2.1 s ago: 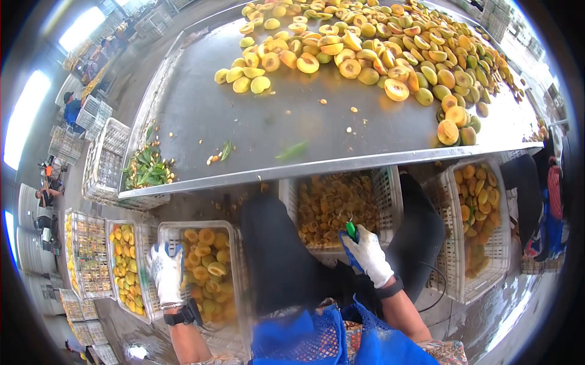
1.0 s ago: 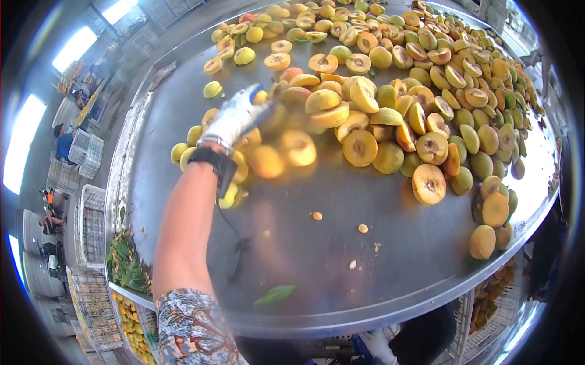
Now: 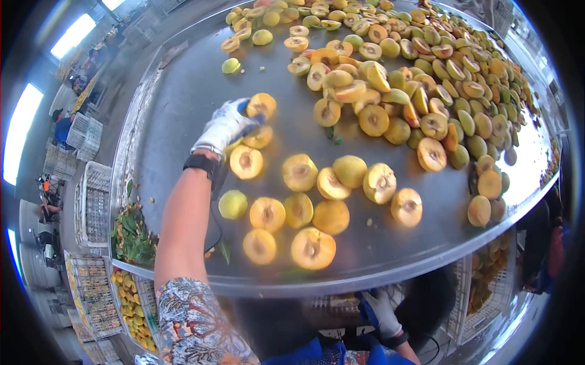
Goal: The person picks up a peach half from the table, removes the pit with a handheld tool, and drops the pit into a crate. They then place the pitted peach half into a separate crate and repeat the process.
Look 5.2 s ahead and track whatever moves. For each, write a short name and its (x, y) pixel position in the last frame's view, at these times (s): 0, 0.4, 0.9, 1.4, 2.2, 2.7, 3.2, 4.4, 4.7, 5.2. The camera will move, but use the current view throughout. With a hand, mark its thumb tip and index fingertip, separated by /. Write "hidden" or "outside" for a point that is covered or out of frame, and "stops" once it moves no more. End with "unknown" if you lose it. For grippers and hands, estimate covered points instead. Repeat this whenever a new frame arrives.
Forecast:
green-handled pitting tool: hidden (369, 297) (375, 296) (392, 334) (340, 359) (345, 353) (336, 348) (354, 356) (353, 321) (355, 326)
yellow peach half: (261, 106) (304, 148) (315, 139) (325, 339) (337, 360) (343, 355) (335, 346) (345, 324) (306, 345) hidden
left hand: (261, 121)/(254, 106) (247, 139)/(244, 130) (316, 142)/(308, 124) (301, 318)/(336, 311) (322, 352)/(348, 329) (349, 339)/(359, 328) (346, 324)/(353, 325) (341, 306)/(357, 304) (289, 332)/(313, 322) (216, 324)/(197, 303)
right hand: (362, 296)/(361, 296) (363, 318)/(361, 305) (369, 307)/(371, 300) (380, 344)/(382, 336) outside/(342, 360) (337, 364)/(343, 357) (329, 358)/(328, 353) (359, 355)/outside (345, 331)/(351, 327) (350, 336)/(359, 325)

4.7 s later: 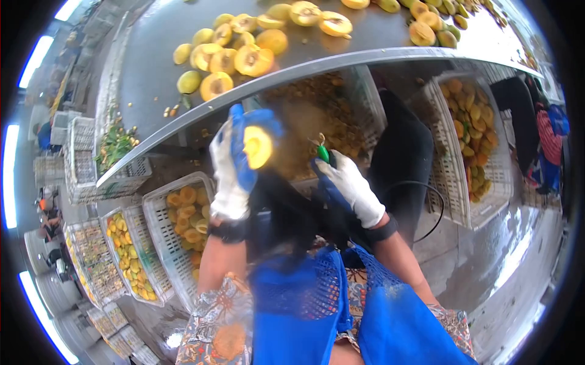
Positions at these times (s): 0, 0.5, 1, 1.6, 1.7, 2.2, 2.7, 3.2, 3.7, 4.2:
green-handled pitting tool: (323, 152) (326, 157) (331, 158) (312, 156) (301, 163) (294, 169) (295, 184) (291, 192) (297, 188) (315, 171)
yellow peach half: (217, 87) (217, 87) (215, 83) (270, 141) (274, 142) (278, 157) (290, 169) (291, 177) (296, 176) (289, 148)
left hand: (229, 112)/(260, 115) (167, 146)/(155, 137) (222, 81)/(208, 76) (236, 124)/(272, 111) (240, 125)/(273, 113) (253, 133)/(284, 126) (279, 134)/(300, 147) (290, 139)/(306, 159) (294, 137)/(309, 157) (270, 120)/(288, 121)
right hand: (315, 163)/(325, 167) (322, 166)/(332, 161) (325, 170)/(337, 167) (302, 171)/(314, 163) (293, 181)/(307, 168) (288, 191)/(301, 179) (286, 201)/(292, 205) (286, 202)/(287, 212) (297, 194)/(294, 212) (325, 175)/(313, 194)

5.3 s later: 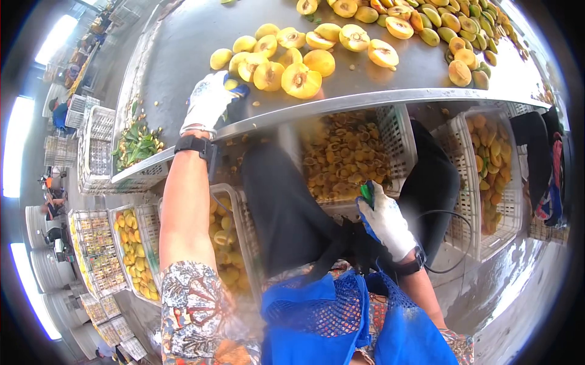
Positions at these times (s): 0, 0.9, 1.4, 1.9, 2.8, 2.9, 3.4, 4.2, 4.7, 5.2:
green-handled pitting tool: (366, 192) (338, 196) (335, 213) (328, 206) (340, 214) (335, 215) (360, 203) (366, 194) (365, 194) (362, 192)
greenish peach half: (231, 86) (327, 178) (328, 194) (322, 189) (331, 198) (328, 200) (316, 176) hidden hidden hidden
yellow peach half: (269, 76) (269, 76) (269, 76) (269, 76) (269, 76) (269, 76) (269, 76) (269, 76) (265, 70) (300, 172)
left hand: (240, 90)/(226, 76) (303, 153)/(337, 148) (325, 164)/(340, 179) (309, 162)/(331, 175) (327, 161)/(346, 183) (325, 163)/(342, 181) (294, 149)/(320, 151) (241, 106)/(224, 96) (269, 71)/(263, 65) (269, 151)/(300, 140)
right hand: (361, 202)/(374, 184) (332, 215)/(346, 202) (327, 229)/(328, 231) (324, 220)/(328, 223) (344, 220)/(335, 237) (339, 220)/(329, 237) (368, 211)/(355, 229) (362, 204)/(371, 201) (360, 203)/(369, 198) (355, 203)/(360, 201)

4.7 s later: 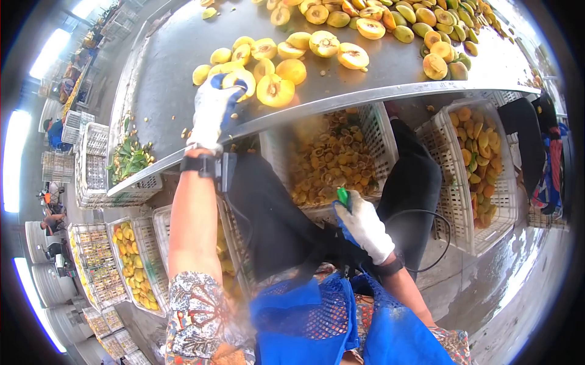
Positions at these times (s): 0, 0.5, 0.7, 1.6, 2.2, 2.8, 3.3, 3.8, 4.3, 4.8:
green-handled pitting tool: (343, 195) (337, 193) (317, 209) (306, 224) (301, 230) (320, 199) (341, 182) (331, 197) (332, 193) (344, 180)
yellow peach half: (239, 84) (270, 178) (291, 188) (300, 207) (304, 215) (299, 183) (293, 175) hidden hidden hidden
yellow peach half: (230, 80) (230, 80) (230, 80) (230, 80) (230, 80) (230, 80) (230, 80) (230, 80) (236, 72) (194, 146)
left hand: (241, 85)/(236, 79) (240, 159)/(269, 147) (263, 165)/(295, 153) (290, 175)/(311, 190) (302, 180)/(320, 201) (270, 153)/(305, 154) (279, 144)/(294, 147) (173, 220)/(162, 213) (241, 76)/(225, 72) (173, 140)/(200, 125)
right hand: (337, 204)/(347, 199) (329, 205)/(336, 202) (311, 225)/(326, 214) (299, 237)/(301, 245) (310, 235)/(300, 254) (316, 212)/(327, 210) (341, 195)/(351, 190) (330, 206)/(339, 201) (329, 200)/(338, 196) (339, 187)/(339, 192)

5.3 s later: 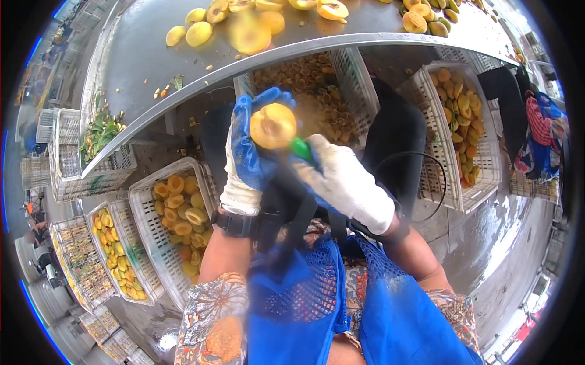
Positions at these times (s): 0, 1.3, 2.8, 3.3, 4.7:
green-handled pitting tool: (300, 148) (297, 160) (306, 165) (335, 132) (330, 126)
yellow peach half: (273, 126) (286, 148) (300, 155) (278, 122) hidden
yellow peach half: (199, 34) (199, 34) (199, 34) (199, 34) (171, 35)
left hand: (239, 101)/(275, 91) (268, 110)/(293, 124) (316, 120)/(319, 140) (252, 88)/(281, 92) (152, 33)/(175, 24)
right hand: (295, 163)/(309, 153) (292, 171)/(295, 185) (312, 166)/(309, 181) (329, 140)/(330, 153) (325, 136)/(336, 131)

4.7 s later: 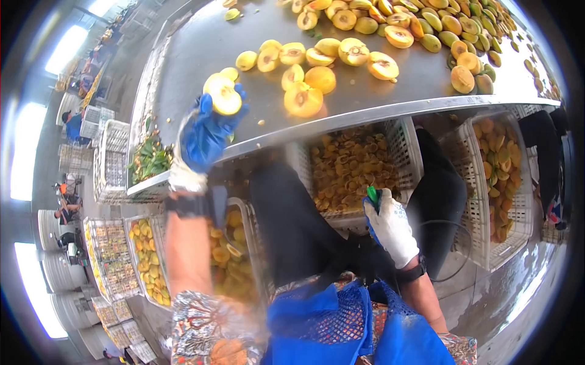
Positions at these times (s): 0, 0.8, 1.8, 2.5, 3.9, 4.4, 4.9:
green-handled pitting tool: (372, 194) (344, 217) (326, 232) (361, 213) (365, 199) (359, 204) (367, 191)
yellow peach half: (222, 94) (326, 200) (327, 210) (326, 188) (239, 217) hidden hidden
left hand: (203, 94)/(226, 81) (302, 188)/(331, 163) (319, 184)/(338, 194) (307, 165)/(330, 164) (219, 197)/(237, 191) (204, 118)/(187, 109) (224, 65)/(226, 66)
right hand: (366, 204)/(378, 199) (336, 229)/(345, 226) (326, 239)/(321, 257) (370, 217)/(356, 237) (361, 209)/(372, 203) (356, 213)/(365, 205) (357, 201)/(367, 187)

